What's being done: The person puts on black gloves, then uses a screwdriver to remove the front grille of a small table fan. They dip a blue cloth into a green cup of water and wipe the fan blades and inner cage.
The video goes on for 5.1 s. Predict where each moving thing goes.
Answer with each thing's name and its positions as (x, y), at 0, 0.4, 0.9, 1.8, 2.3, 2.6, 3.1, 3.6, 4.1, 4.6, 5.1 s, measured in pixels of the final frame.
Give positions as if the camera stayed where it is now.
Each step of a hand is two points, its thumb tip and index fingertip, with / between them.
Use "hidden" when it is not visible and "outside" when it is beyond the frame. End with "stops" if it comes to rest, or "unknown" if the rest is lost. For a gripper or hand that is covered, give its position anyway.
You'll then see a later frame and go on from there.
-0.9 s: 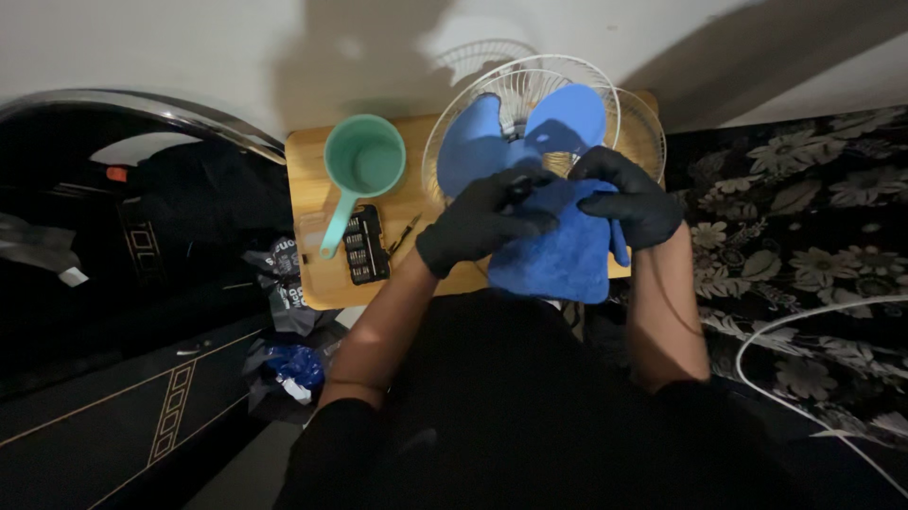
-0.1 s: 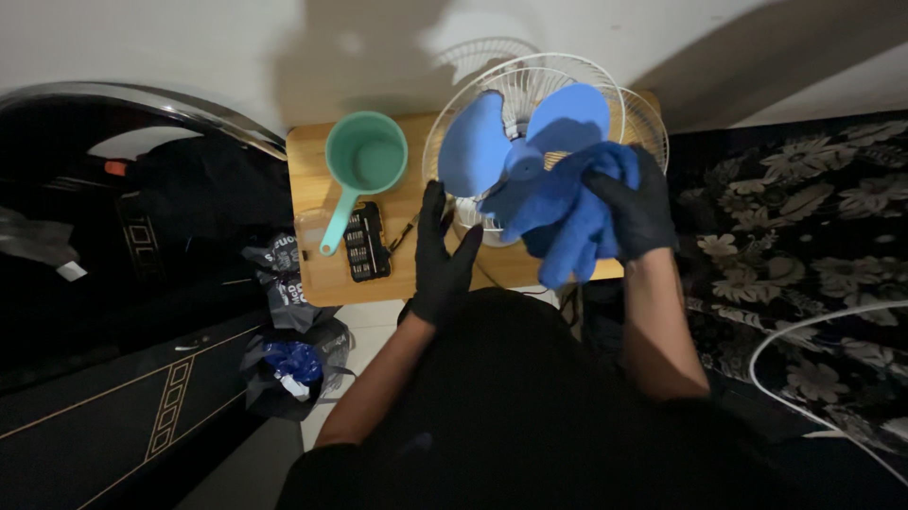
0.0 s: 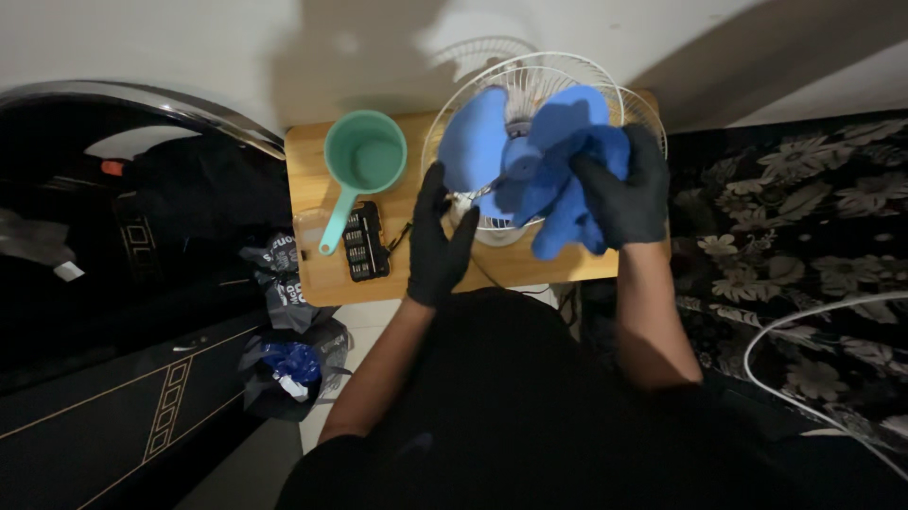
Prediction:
blue cloth: (567, 191) (574, 158) (562, 167) (493, 136) (488, 128) (518, 121) (497, 120) (467, 125) (513, 150) (478, 173) (445, 150)
table fan with blue blades and white cage: (522, 153) (511, 141) (511, 132) (510, 131) (497, 130) (488, 130) (481, 129) (483, 127) (489, 130) (479, 128) (478, 123)
left hand: (474, 210)/(434, 162) (443, 170)/(411, 118) (447, 172)/(413, 103) (441, 171)/(439, 114) (429, 157)/(442, 99) (418, 153)/(424, 93) (425, 160)/(399, 114) (425, 153)/(418, 103) (421, 152)/(417, 105) (399, 119)/(409, 95) (402, 123)/(423, 77)
right hand: (579, 161)/(591, 142) (506, 100)/(527, 85) (514, 110)/(514, 113) (496, 77)/(496, 58) (501, 95)/(496, 59) (553, 78)/(572, 53) (507, 71)/(534, 63) (453, 93)/(456, 64) (433, 155)/(411, 133) (474, 147)/(462, 121) (428, 118)/(422, 94)

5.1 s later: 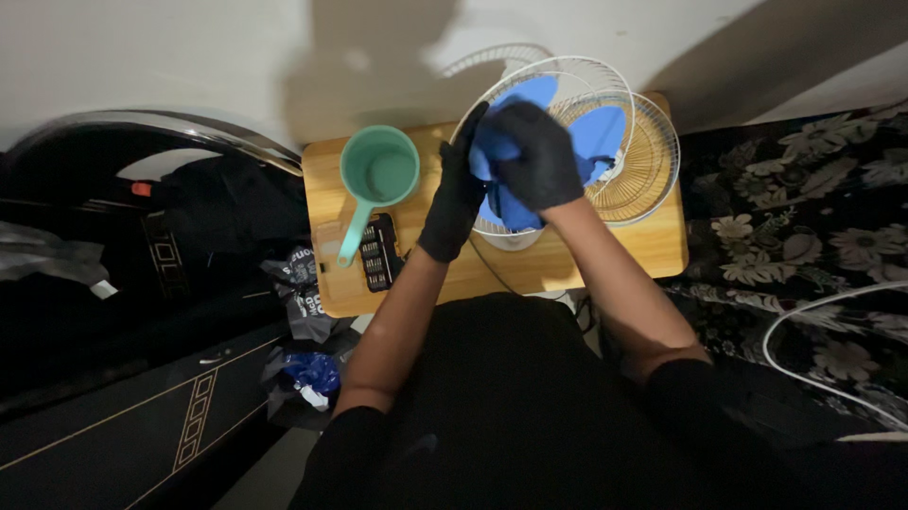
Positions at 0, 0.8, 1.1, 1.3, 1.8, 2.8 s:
blue cloth: (508, 177) (536, 193) (550, 188) (586, 185) (587, 161) (537, 176)
table fan with blue blades and white cage: (542, 150) (540, 149) (537, 144) (536, 149) (530, 151) (518, 150)
left hand: (464, 153)/(479, 108) (436, 134)/(479, 106) (488, 134)/(499, 109) (499, 144)/(503, 115) (511, 129)/(508, 94) (499, 133)/(494, 92)
right hand: (491, 148)/(486, 126) (524, 156)/(523, 137) (545, 147)/(541, 134) (567, 150)/(560, 140) (604, 105)/(609, 92) (527, 141)/(535, 110)

